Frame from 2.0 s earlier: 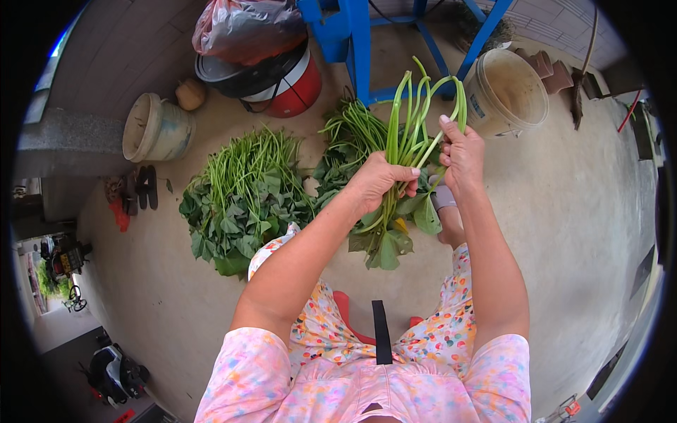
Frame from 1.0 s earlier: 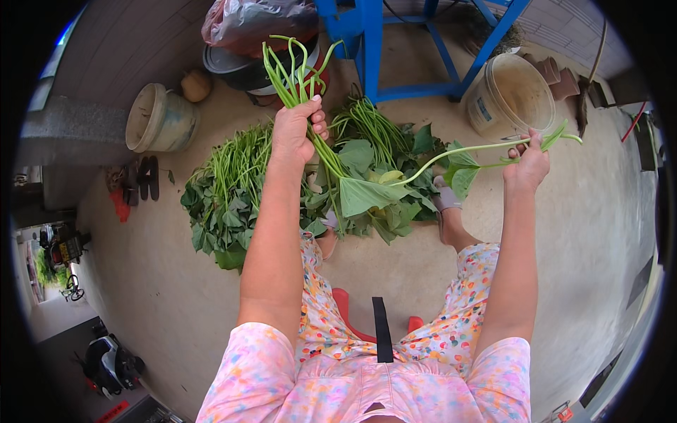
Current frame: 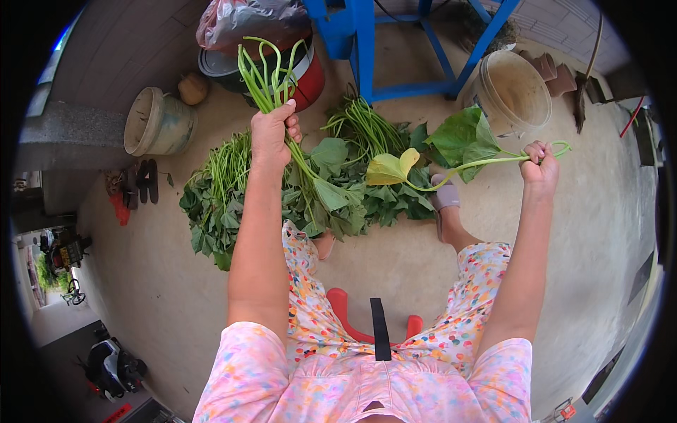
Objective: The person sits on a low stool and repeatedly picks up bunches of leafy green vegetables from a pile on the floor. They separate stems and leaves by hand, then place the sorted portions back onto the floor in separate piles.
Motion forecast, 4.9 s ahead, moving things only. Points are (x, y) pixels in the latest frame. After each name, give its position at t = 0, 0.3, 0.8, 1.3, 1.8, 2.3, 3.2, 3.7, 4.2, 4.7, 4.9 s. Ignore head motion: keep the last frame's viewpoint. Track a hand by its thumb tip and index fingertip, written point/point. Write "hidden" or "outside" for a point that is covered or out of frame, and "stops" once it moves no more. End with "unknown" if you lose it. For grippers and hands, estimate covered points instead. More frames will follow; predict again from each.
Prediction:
bunch of leafy green stems: (293, 146) (296, 141) (311, 145) (345, 149) (372, 154) (394, 158) (357, 146) (350, 148) (339, 137) (337, 136) (343, 130)
bunch of green stems with a yellow leaf: (481, 161) (484, 167) (487, 177) (476, 168) (452, 170) (447, 160) (478, 149) (485, 147) (483, 151) (468, 131) (477, 132)
left hand: (294, 101)/(289, 108) (301, 100)/(297, 104) (322, 104)/(317, 107) (358, 114)/(353, 119) (392, 132)/(389, 136) (418, 160)/(412, 159) (377, 121)/(372, 127) (373, 129)/(364, 135) (363, 126)/(357, 128) (357, 116)/(364, 117) (361, 117)/(367, 118)
right hand: (549, 141)/(544, 146) (533, 135)/(536, 140) (521, 122)/(517, 125) (500, 109)/(493, 116) (449, 110)/(450, 115) (440, 111)/(442, 116) (495, 106)/(492, 109) (523, 116)/(519, 116) (534, 131)/(535, 124) (534, 141)/(527, 129) (536, 144)/(528, 131)

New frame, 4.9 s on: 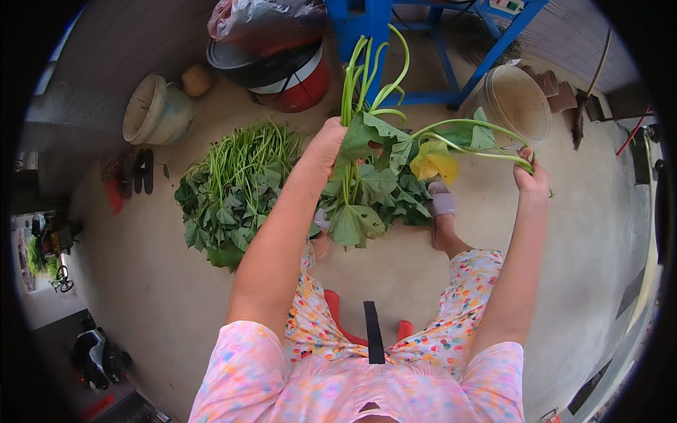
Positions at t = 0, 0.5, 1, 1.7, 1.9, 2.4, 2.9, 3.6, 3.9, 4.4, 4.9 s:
bunch of leafy green stems: (351, 137) (349, 141) (349, 150) (362, 151) (370, 154) (391, 159) (402, 164) (398, 164) (396, 164) (370, 142) (359, 139)
bunch of green stems with a yellow leaf: (476, 145) (487, 155) (498, 179) (469, 188) (465, 182) (448, 170) (440, 174) (442, 173) (442, 171) (454, 155) (464, 154)
left hand: (369, 126)/(375, 127) (364, 128)/(367, 127) (365, 126)/(360, 132) (375, 128)/(372, 127) (384, 131)/(385, 129) (408, 140)/(405, 139) (422, 153)/(422, 149) (420, 150)/(422, 143) (421, 149)/(418, 148) (395, 119)/(385, 125) (389, 119)/(380, 128)
right hand: (532, 160)/(526, 147) (538, 161)/(533, 151) (543, 148)/(539, 152) (480, 129)/(486, 140) (476, 127)/(476, 135) (438, 131)/(442, 139) (424, 137)/(425, 140) (424, 142)/(426, 141) (427, 137)/(427, 135) (442, 127)/(443, 125) (456, 125)/(457, 126)

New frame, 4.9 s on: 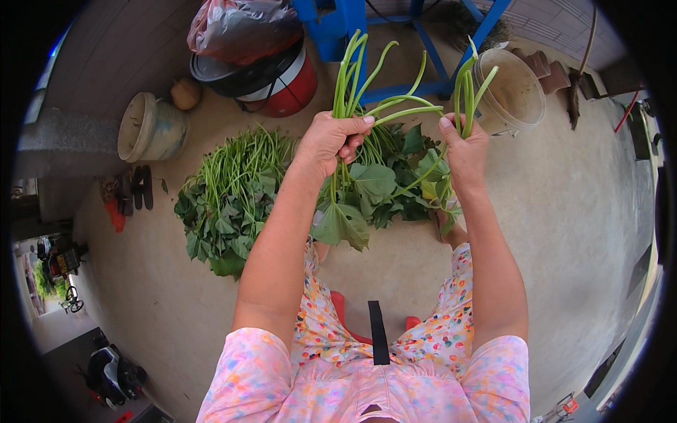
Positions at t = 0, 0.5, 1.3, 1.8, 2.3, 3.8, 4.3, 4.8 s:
bunch of leafy green stems: (343, 143) (310, 149) (307, 145) (315, 146) (335, 152) (377, 156) (329, 151) (288, 152)
bunch of green stems with a yellow leaf: (453, 148) (469, 160) (464, 173) (463, 172) (459, 172) (423, 168) (461, 166) (475, 165)
left hand: (371, 119)/(363, 129) (325, 109)/(323, 119) (330, 117)/(325, 128) (330, 110)/(329, 122) (344, 113)/(344, 122) (402, 142)/(397, 144) (338, 111)/(333, 117) (291, 110)/(288, 115)
right hand: (442, 118)/(443, 119) (465, 120)/(464, 120) (492, 121)/(488, 118) (488, 123)/(484, 121) (475, 120)/(473, 119) (407, 134)/(413, 139) (469, 120)/(472, 123) (500, 122)/(499, 123)

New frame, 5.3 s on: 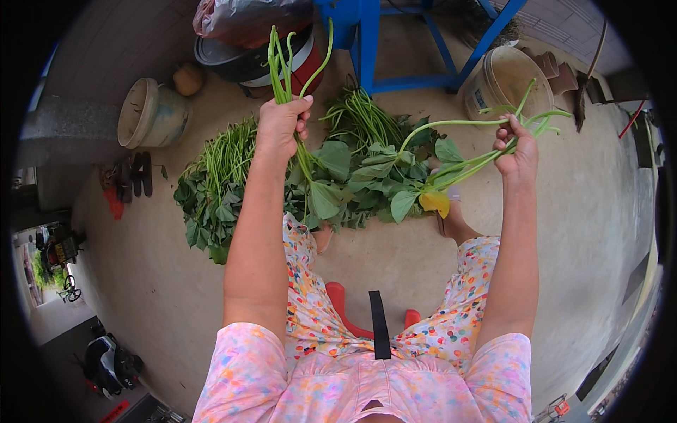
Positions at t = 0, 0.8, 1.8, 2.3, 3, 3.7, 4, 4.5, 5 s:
bunch of leafy green stems: (296, 135) (319, 140) (347, 144) (374, 153) (387, 151) (309, 118) (296, 126) (300, 130) (311, 130)
bunch of green stems with a yellow leaf: (484, 155) (475, 157) (457, 158) (450, 154) (446, 157) (480, 155) (488, 154) (483, 155) (476, 167)
left hand: (312, 96)/(302, 103) (328, 93)/(330, 99) (363, 107)/(367, 113) (398, 127)/(399, 131) (413, 133)/(416, 141) (289, 77)/(297, 82) (291, 83)/(299, 90) (301, 86)/(305, 96) (319, 88)/(319, 98)
right hand: (512, 114)/(508, 114) (498, 111)/(490, 108) (466, 114)/(469, 121) (460, 118)/(458, 125) (450, 113)/(452, 121) (507, 114)/(505, 121) (518, 114)/(514, 116) (518, 115)/(510, 113) (509, 119)/(504, 118)

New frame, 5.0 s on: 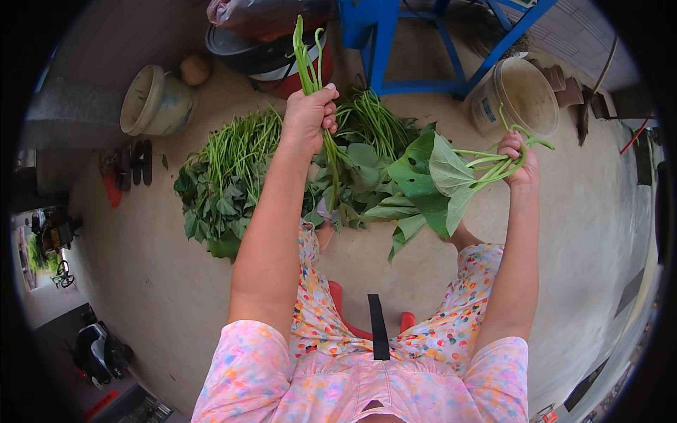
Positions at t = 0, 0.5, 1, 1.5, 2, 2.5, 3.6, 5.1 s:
bunch of leafy green stems: (324, 127) (333, 131) (359, 139) (388, 147) (405, 150) (398, 150) (327, 125) (353, 130)
bunch of green stems with a yellow leaf: (481, 174) (477, 176) (471, 175) (448, 169) (441, 165) (448, 165) (496, 152) (469, 168)
left hand: (335, 85)/(334, 95) (342, 86)/(345, 97) (367, 99)/(366, 101) (407, 126)/(411, 124) (430, 145)/(424, 139) (423, 132)/(418, 136) (342, 89)/(340, 96) (363, 93)/(362, 96)
right hand: (516, 130)/(512, 129) (508, 123)/(502, 126) (480, 121)/(479, 128) (457, 120)/(457, 131) (447, 118)/(446, 127) (449, 122)/(452, 125) (518, 121)/(514, 115) (484, 120)/(480, 122)

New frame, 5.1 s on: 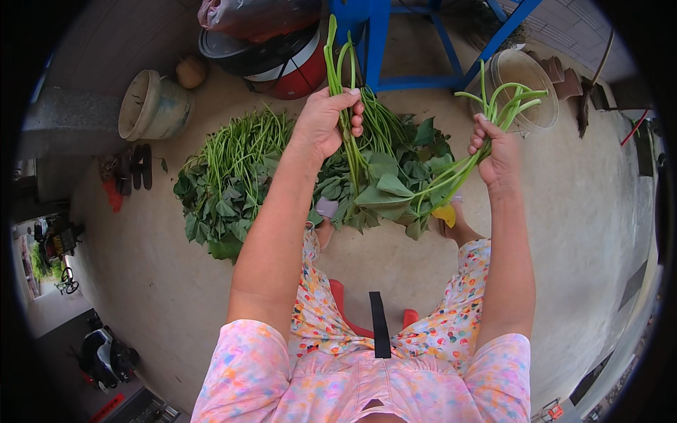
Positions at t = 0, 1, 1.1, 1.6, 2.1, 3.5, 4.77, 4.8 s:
bunch of leafy green stems: (347, 129) (397, 148) (399, 148) (358, 130) (330, 128) (385, 140) (406, 141) (406, 141)
bunch of green stems with a yellow leaf: (468, 164) (432, 158) (433, 159) (464, 163) (479, 163) (454, 165) (437, 159) (437, 159)
left hand: (357, 91)/(355, 95) (423, 137)/(419, 139) (425, 137)/(421, 140) (384, 109)/(380, 118) (349, 95)/(345, 104) (399, 112)/(406, 114) (422, 136)/(419, 131) (422, 136)/(418, 132)
right hand: (481, 115)/(478, 117) (421, 122)/(421, 128) (423, 122)/(423, 127) (465, 118)/(466, 120) (503, 122)/(497, 119) (453, 123)/(454, 127) (437, 124)/(437, 124) (437, 124)/(437, 125)

